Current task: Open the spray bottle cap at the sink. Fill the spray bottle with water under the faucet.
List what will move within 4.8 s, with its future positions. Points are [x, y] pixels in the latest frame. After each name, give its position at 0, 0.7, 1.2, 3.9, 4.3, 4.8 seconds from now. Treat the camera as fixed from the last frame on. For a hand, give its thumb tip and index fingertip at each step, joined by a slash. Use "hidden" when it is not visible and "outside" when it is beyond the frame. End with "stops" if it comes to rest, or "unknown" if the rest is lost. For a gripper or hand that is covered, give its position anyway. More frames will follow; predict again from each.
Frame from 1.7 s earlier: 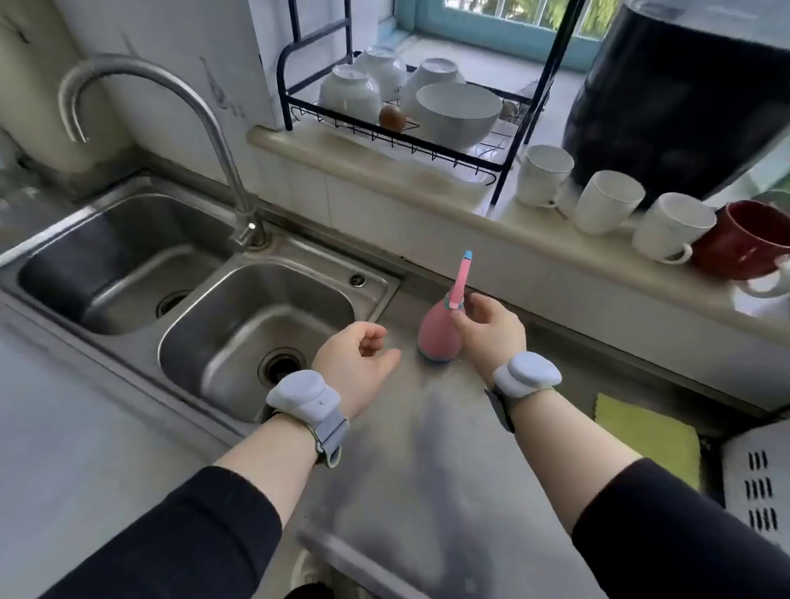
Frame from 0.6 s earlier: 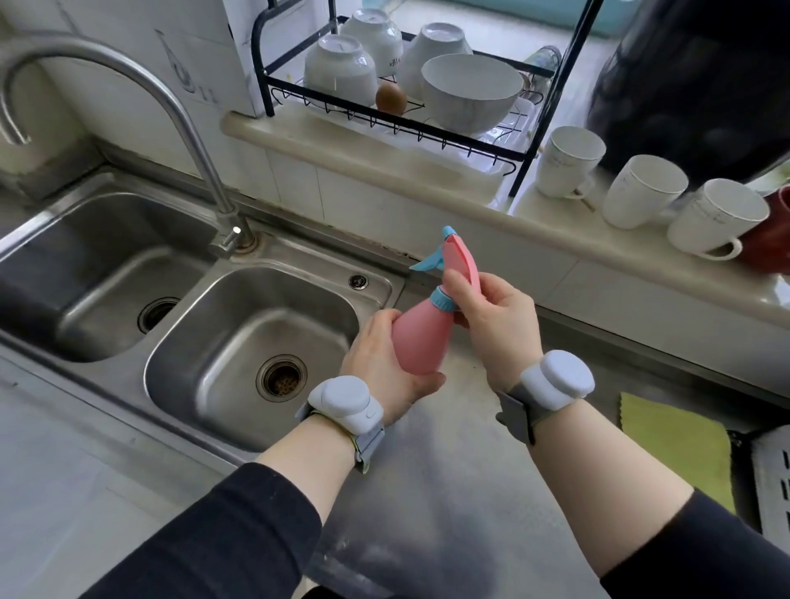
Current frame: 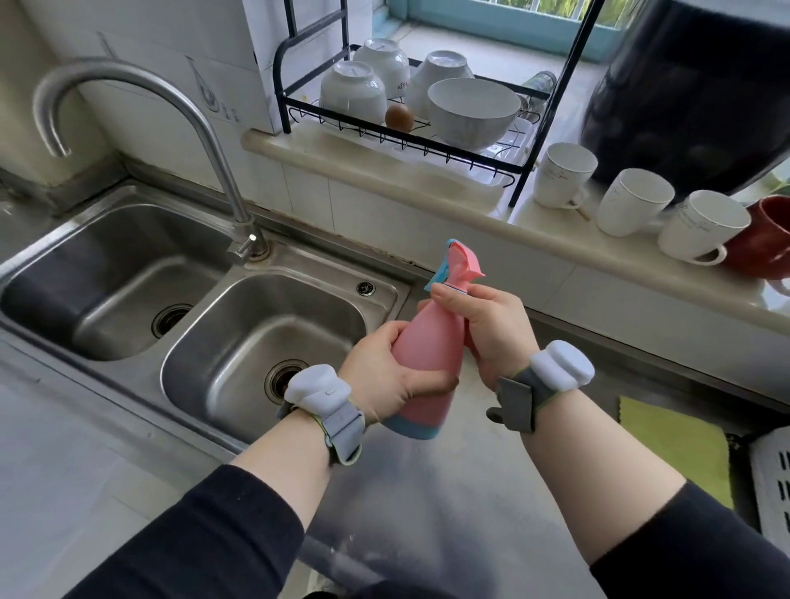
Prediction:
pink spray bottle body: [427, 364] [421, 374] [417, 380] [222, 419] [116, 402] [84, 302]
pink and blue trigger spray cap: [458, 266] [448, 273] [443, 276] [417, 369] [431, 365] [431, 365]
left hand: [458, 380]/[430, 335] [455, 381]/[422, 344] [452, 387]/[417, 349] [245, 429]/[214, 384] [128, 415]/[115, 364] [101, 311]/[77, 270]
right hand: [427, 292]/[429, 298] [430, 298]/[434, 294] [427, 300]/[428, 305] [387, 387]/[388, 383] [287, 355]/[288, 351] [228, 276]/[238, 275]

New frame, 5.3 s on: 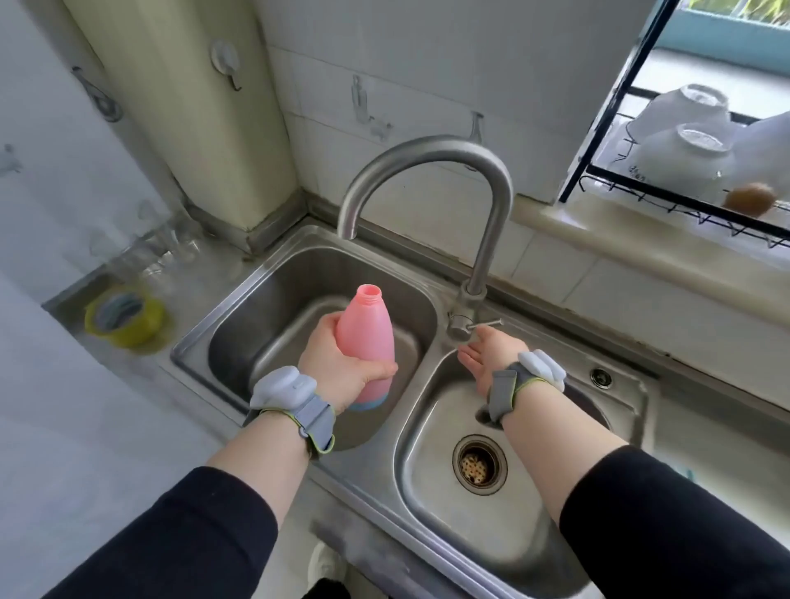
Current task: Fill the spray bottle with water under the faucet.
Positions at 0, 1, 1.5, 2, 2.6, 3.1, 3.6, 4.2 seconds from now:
pink spray bottle body: [367, 346] [347, 290] stops
metal faucet lever handle: [479, 325] [461, 328] [459, 329] [459, 328] [458, 328] [457, 327] hidden hidden
left hand: [397, 364]/[354, 316] [370, 306]/[341, 266] [369, 305]/[340, 265] [369, 306]/[341, 266] [370, 305]/[341, 265] [369, 304]/[340, 266] stops
right hand: [471, 330]/[472, 334] [477, 316]/[464, 322] [473, 319]/[464, 321] [471, 322]/[463, 324] [471, 319]/[465, 323] [468, 317]/[461, 318] [409, 302]/[409, 296] [342, 274]/[356, 263]

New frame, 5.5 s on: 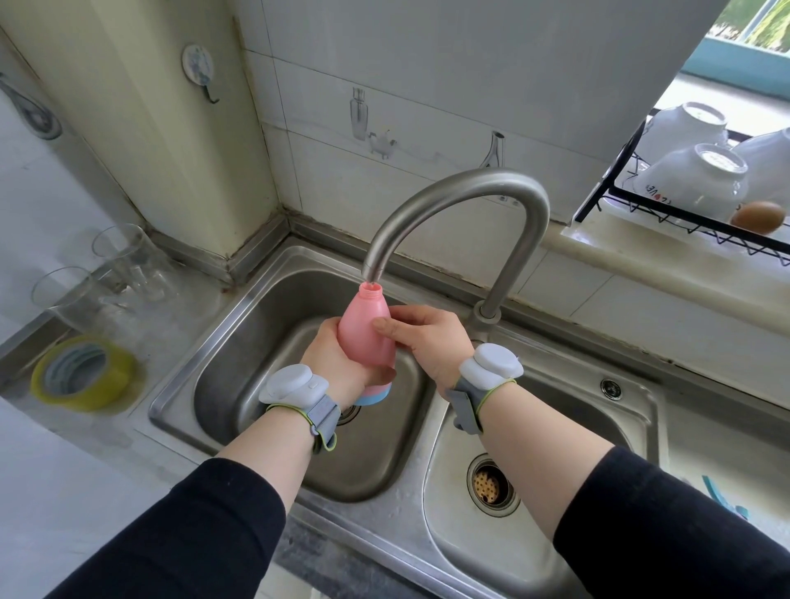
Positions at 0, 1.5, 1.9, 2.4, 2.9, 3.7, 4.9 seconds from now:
right hand: [373, 321]/[378, 310] [381, 330]/[385, 314] [381, 331]/[385, 316] [382, 330]/[386, 315] [383, 331]/[387, 315] [435, 335]/[434, 334] [491, 351]/[480, 353]

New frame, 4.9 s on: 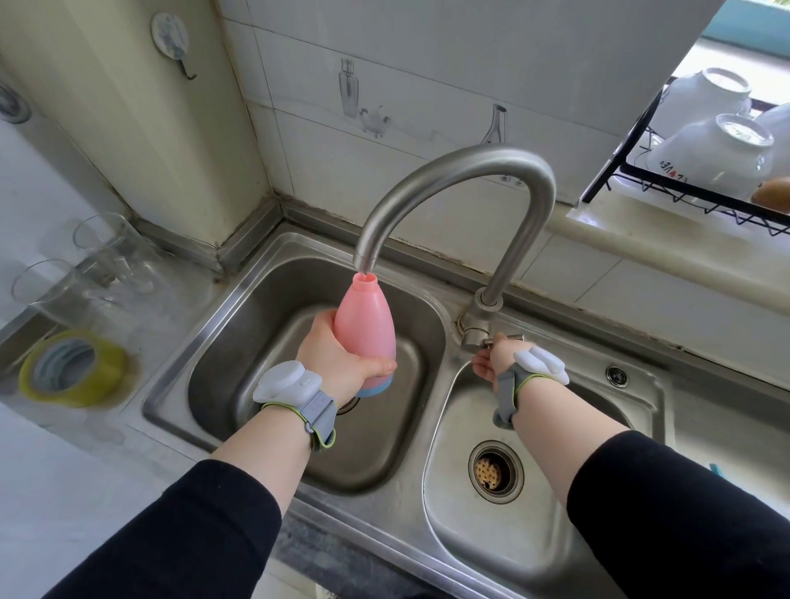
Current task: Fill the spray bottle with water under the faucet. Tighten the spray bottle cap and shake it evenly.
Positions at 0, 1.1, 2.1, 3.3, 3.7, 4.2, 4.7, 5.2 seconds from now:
pink spray bottle body: [365, 331] [462, 404] [673, 485] [690, 498] [728, 524] [750, 537] [742, 518] [732, 508]
pink and blue trigger spray cap: [716, 471] [716, 471] [735, 510] outside outside outside outside outside
left hand: [396, 362]/[351, 313] [485, 459]/[454, 374] [704, 546]/[659, 451] [721, 568]/[682, 462] [757, 593]/[706, 463] outside/[738, 471] [779, 590]/[727, 460] [748, 571]/[707, 436]
right hand: [493, 340]/[482, 342] [539, 413]/[543, 416] [731, 496]/[678, 501] outside outside outside outside outside

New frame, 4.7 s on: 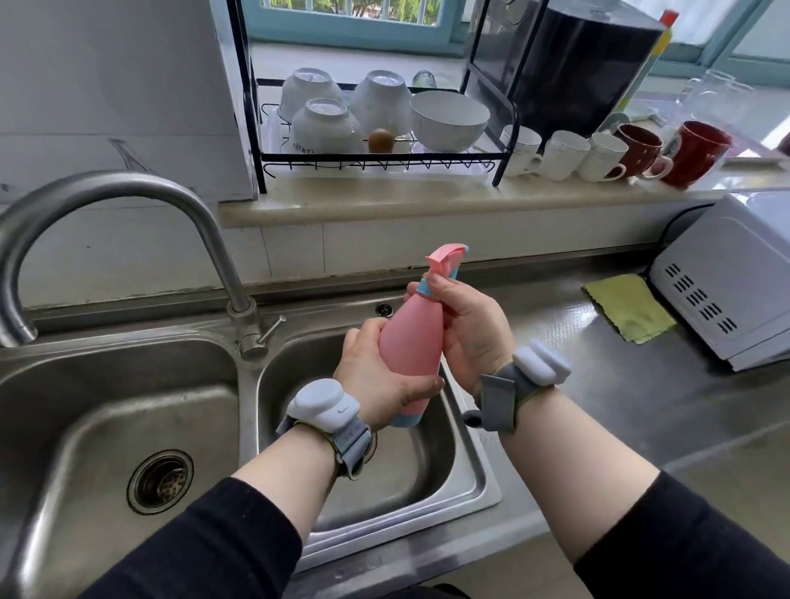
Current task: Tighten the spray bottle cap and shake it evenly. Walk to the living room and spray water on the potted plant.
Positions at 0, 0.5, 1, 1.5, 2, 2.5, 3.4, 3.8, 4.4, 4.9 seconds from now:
pink spray bottle body: [412, 352] [409, 350] [411, 358] [483, 393] [599, 441] outside outside outside outside hidden
pink and blue trigger spray cap: [444, 263] [452, 262] [460, 276] [554, 317] [691, 366] outside outside outside hidden hidden
left hand: [443, 380]/[401, 322] [428, 381]/[393, 315] [435, 389]/[404, 334] [493, 427]/[469, 358] [632, 501]/[582, 405] outside/[772, 465] outside outside outside outside
right hand: [416, 281]/[411, 288] [408, 272]/[413, 285] [412, 281]/[412, 296] [507, 318]/[498, 328] [636, 367]/[621, 374] outside outside outside unknown

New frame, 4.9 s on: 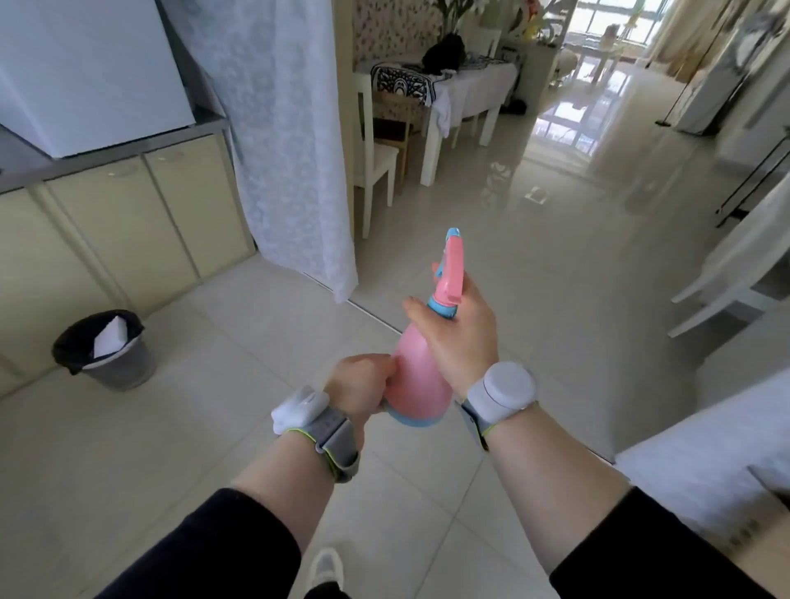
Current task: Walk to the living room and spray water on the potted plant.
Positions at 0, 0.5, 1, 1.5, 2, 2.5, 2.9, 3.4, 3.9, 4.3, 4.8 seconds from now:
pink spray bottle body: [420, 374] [425, 235] [467, 169] [472, 118] [500, 100] [508, 85] [509, 68] [529, 62] [539, 56] [547, 49] [562, 43]
pink and blue trigger spray cap: [449, 270] [466, 175] [494, 124] [498, 84] [522, 71] [526, 60] [527, 47] [544, 43] [554, 39] [562, 34] [574, 28]
left hand: [392, 370]/[396, 367] [410, 236]/[415, 240] [447, 175]/[455, 185] [459, 127]/[463, 134] [488, 109]/[491, 112] [498, 92]/[500, 100] [499, 78]/[502, 83] [520, 70]/[522, 73] [531, 64]/[532, 67] [538, 55]/[539, 54] [554, 49]/[555, 50]
right hand: [410, 298]/[424, 258] [442, 194]/[456, 170] [478, 137]/[487, 119] [482, 94]/[494, 80] [508, 79]/[520, 68] [514, 66]/[523, 57] [516, 52]/[524, 45] [535, 46]/[542, 40] [545, 44]/[551, 39] [553, 37]/[559, 32] [566, 33]/[571, 29]

